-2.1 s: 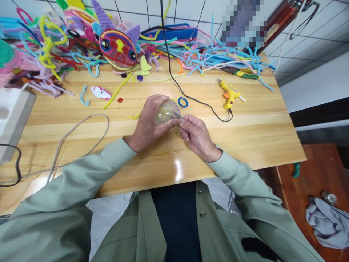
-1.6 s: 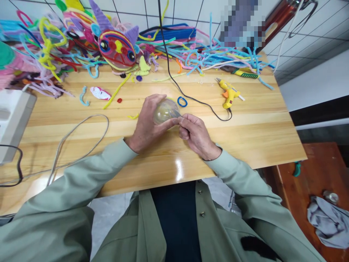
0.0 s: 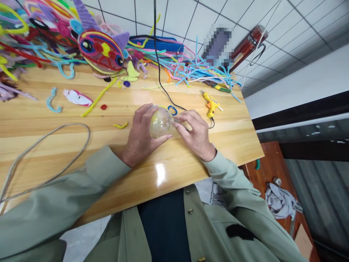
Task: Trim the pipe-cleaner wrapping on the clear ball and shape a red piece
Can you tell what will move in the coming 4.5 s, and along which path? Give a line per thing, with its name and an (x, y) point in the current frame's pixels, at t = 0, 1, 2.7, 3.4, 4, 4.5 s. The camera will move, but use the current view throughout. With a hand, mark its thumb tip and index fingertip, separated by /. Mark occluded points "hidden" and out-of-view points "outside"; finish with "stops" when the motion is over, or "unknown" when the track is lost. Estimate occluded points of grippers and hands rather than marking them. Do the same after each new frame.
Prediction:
small metal thread snips: hidden (186, 127) (198, 125) (195, 122) (194, 120) (173, 128)
left hand: (171, 136)/(158, 107) (174, 142)/(168, 111) (163, 132)/(152, 104) (164, 132)/(158, 110) (169, 131)/(162, 108) (170, 137)/(163, 107)
right hand: (174, 123)/(172, 124) (187, 125)/(183, 129) (164, 123)/(162, 103) (176, 124)/(173, 115) (198, 118)/(194, 123) (169, 131)/(176, 139)

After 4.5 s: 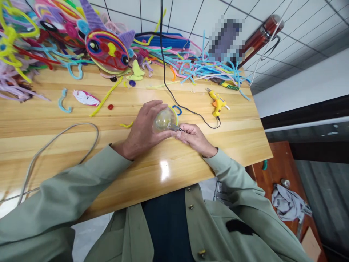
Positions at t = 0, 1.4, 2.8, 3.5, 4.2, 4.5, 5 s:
small metal thread snips: (178, 129) (176, 126) (178, 128) (179, 128) (188, 134) stops
left hand: (175, 137)/(168, 107) (174, 132)/(166, 108) (174, 133)/(170, 109) (177, 134)/(168, 110) (176, 135)/(171, 114) stops
right hand: (174, 132)/(181, 139) (176, 128)/(177, 137) (175, 129)/(177, 138) (180, 126)/(180, 138) (177, 130)/(179, 133) (180, 131)/(180, 134) (186, 131)/(187, 134)

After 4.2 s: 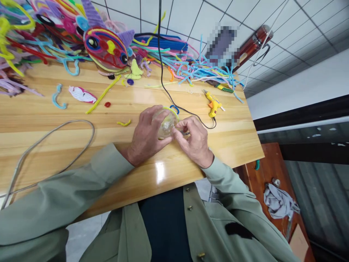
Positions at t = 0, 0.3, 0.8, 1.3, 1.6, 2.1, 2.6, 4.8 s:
clear ball wrapped with pipe cleaners: (166, 124) (166, 124) (167, 123) (167, 123) (167, 123) (168, 124) (168, 123) (170, 115)
left hand: (174, 133)/(170, 113) (173, 134)/(172, 115) (175, 135)/(171, 114) (172, 135)/(172, 113) (174, 135)/(172, 113) (171, 132)/(173, 114) (174, 136)/(174, 115) (158, 127)/(158, 104)
right hand: (175, 128)/(177, 132) (178, 129)/(178, 133) (184, 130)/(185, 133) (197, 100)/(193, 101) (180, 124)/(182, 127) (178, 131)/(177, 136) (183, 124)/(183, 123) (180, 132)/(171, 104)

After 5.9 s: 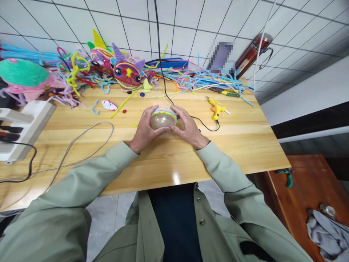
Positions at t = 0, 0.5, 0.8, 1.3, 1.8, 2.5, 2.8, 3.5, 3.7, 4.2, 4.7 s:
small metal thread snips: (179, 129) (179, 129) (179, 129) (179, 129) (179, 129) (179, 129) (186, 134) (167, 124) stops
left hand: (170, 130)/(158, 106) (169, 131)/(160, 105) (170, 133)/(163, 105) (168, 130)/(162, 103) (161, 123)/(161, 103) (169, 133)/(161, 106) (169, 132)/(162, 108) (170, 137)/(164, 107) (171, 135)/(165, 108) (170, 132)/(166, 110) (170, 131)/(166, 111)
right hand: (168, 129)/(166, 107) (165, 131)/(162, 109) (164, 132)/(163, 110) (168, 129)/(166, 107) (169, 123)/(169, 105) (172, 124)/(170, 110) (190, 135)/(188, 133) (170, 125)/(177, 130) stops

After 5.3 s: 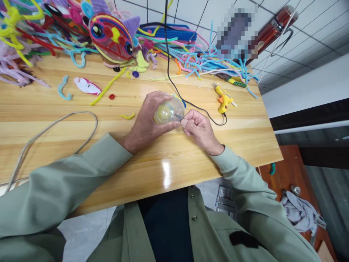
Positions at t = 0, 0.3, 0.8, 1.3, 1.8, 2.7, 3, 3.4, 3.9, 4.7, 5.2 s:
small metal thread snips: (181, 119) (181, 119) (180, 120) (185, 129) (181, 137) (181, 137) (181, 137) (183, 132) (200, 121) (197, 106) (197, 107)
left hand: (179, 126)/(173, 99) (178, 126)/(172, 99) (180, 126)/(171, 99) (180, 134)/(170, 96) (182, 132)/(174, 100) (162, 108)/(168, 95) (172, 119)/(172, 93) (180, 127)/(173, 92) (179, 128)/(168, 98) (147, 93)/(157, 98) (148, 98)/(150, 102)
right hand: (180, 120)/(185, 125) (181, 120)/(184, 126) (181, 117)/(185, 126) (187, 129)/(190, 127) (179, 117)/(181, 120) (176, 128)/(181, 119) (179, 124)/(185, 117) (185, 134)/(184, 133) (203, 112)/(200, 122) (186, 113)/(186, 107) (187, 113)/(187, 108)

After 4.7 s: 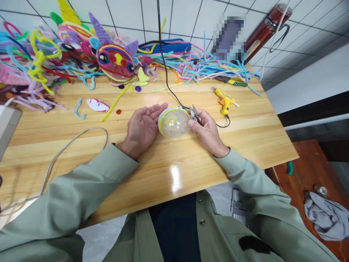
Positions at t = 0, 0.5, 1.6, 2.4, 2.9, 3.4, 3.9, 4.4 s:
small metal thread snips: (195, 115) (195, 116) (196, 115) (196, 115) (195, 119) (191, 123) stops
left hand: (149, 105)/(158, 109) (151, 109)/(152, 113) (186, 140)/(188, 118) (174, 133)/(174, 110) (174, 128)/(169, 106) (179, 134)/(169, 104) (183, 142)/(173, 109) (180, 135)/(169, 105)
right hand: (186, 121)/(187, 114) (187, 121)/(187, 115) (189, 120)/(189, 116) (194, 115)/(194, 118) (190, 123)/(190, 123) (184, 125)/(189, 127) stops

